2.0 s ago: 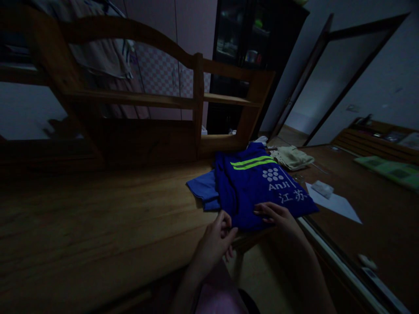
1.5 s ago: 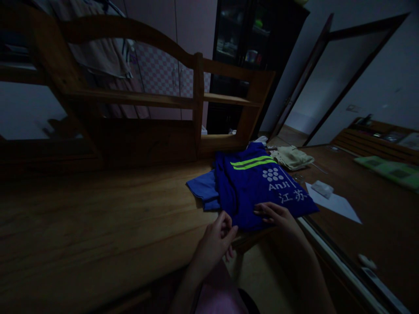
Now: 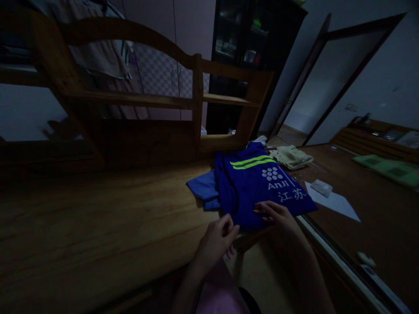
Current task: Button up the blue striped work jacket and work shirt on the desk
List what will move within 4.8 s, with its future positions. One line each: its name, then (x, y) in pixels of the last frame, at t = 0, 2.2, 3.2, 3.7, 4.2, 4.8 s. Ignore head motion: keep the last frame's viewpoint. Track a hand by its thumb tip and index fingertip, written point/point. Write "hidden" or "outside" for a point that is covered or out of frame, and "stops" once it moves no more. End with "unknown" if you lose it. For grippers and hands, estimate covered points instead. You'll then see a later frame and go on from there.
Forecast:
dark blue work jacket with reflective stripes: (260, 185) (260, 185) (256, 185) (207, 142) (93, 247) (96, 252)
right hand: (264, 204)/(258, 205) (289, 238)/(275, 226) (293, 155)/(289, 155) unknown

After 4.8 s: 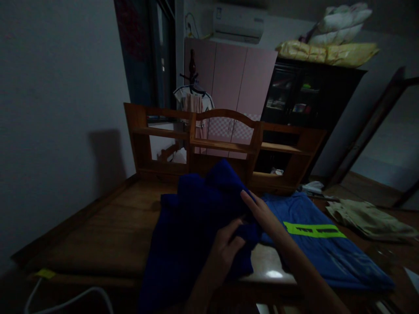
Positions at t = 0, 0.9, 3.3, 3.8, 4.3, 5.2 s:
dark blue work jacket with reflective stripes: (200, 229) (242, 239) (200, 243) (207, 220) (214, 221) (235, 220)
left hand: (241, 236)/(243, 225) (212, 240)/(207, 220) unknown
right hand: (242, 196)/(236, 195) (303, 206)/(306, 209) (293, 184)/(288, 183) (327, 236)/(329, 231) (267, 229)/(262, 215) (313, 246)/(306, 241)

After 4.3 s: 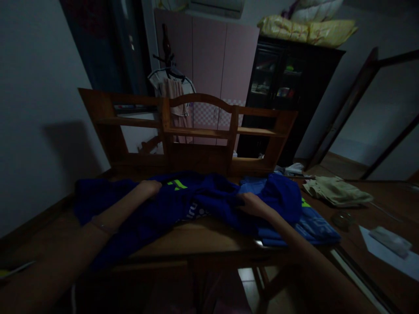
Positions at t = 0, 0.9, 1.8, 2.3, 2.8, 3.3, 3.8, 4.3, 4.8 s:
dark blue work jacket with reflective stripes: (190, 205) (210, 202) (197, 209) (199, 216) (205, 218) (198, 217) (205, 219) stops
left hand: (159, 201)/(157, 196) (185, 222)/(192, 196) (112, 241)/(132, 234) (107, 277)/(132, 257) (173, 228)/(170, 214) (120, 218)/(119, 213) (123, 216)/(114, 210) (126, 215)/(119, 212) (126, 213)/(119, 203)
right hand: (239, 207)/(236, 195) (278, 216)/(273, 213) (233, 166)/(234, 164) unknown

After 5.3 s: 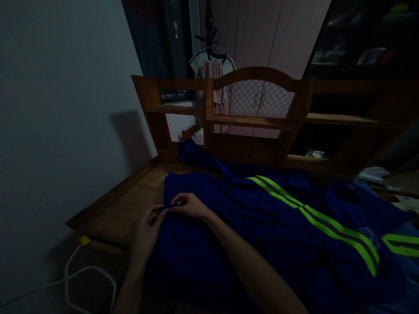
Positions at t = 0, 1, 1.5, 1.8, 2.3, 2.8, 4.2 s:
left hand: (167, 210)/(164, 207) (169, 213)/(166, 209) (169, 213)/(165, 207) (170, 214)/(169, 206) (168, 213)/(164, 211) (164, 217)/(161, 215) (197, 218)/(197, 216)
right hand: (169, 210)/(171, 205) (170, 210)/(172, 206) (171, 211)/(173, 205) (171, 212)/(173, 206) (176, 199)/(172, 205) (187, 196)/(189, 203) (200, 223)/(201, 217)

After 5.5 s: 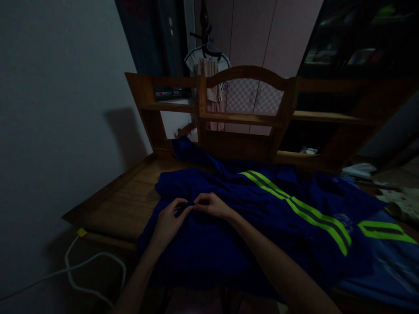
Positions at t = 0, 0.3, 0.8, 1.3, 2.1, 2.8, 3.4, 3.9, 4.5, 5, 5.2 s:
left hand: (191, 207)/(188, 203) (187, 207)/(185, 204) (188, 216)/(190, 214) (219, 217)/(216, 212) (222, 214)/(221, 212) (224, 220)/(223, 219) (224, 218)/(221, 211) (223, 216)/(220, 211) (221, 214)/(220, 210) (222, 222)/(220, 216) (223, 223)/(220, 217)
right hand: (193, 208)/(194, 207) (193, 210)/(192, 206) (229, 220)/(226, 214) (223, 217)/(223, 213) (227, 217)/(225, 213) (228, 220)/(225, 215) (230, 217)/(228, 212) (227, 219)/(227, 213) (224, 221)/(225, 215) stops

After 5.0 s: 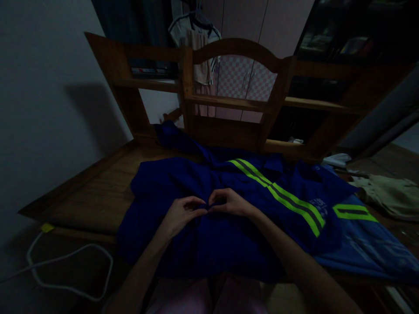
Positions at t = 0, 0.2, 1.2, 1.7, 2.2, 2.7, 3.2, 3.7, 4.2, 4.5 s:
dark blue work jacket with reflective stripes: (227, 210) (226, 210) (227, 213) (215, 212) (210, 211) stops
left hand: (207, 210)/(205, 204) (208, 211)/(205, 206) (190, 201)/(192, 201) (163, 192)/(165, 190) (198, 196)/(198, 191) (205, 204)/(200, 200) (200, 202)/(200, 196) (205, 202)/(205, 199) (205, 202)/(205, 199) (205, 206)/(205, 202)
right hand: (210, 212)/(210, 205) (211, 211)/(210, 205) (231, 208)/(228, 197) (224, 207)/(221, 191) (210, 194)/(210, 188) (215, 193)/(215, 187) (213, 199)/(212, 194) (210, 201)/(209, 199) (209, 203)/(209, 200) (210, 206)/(209, 202)

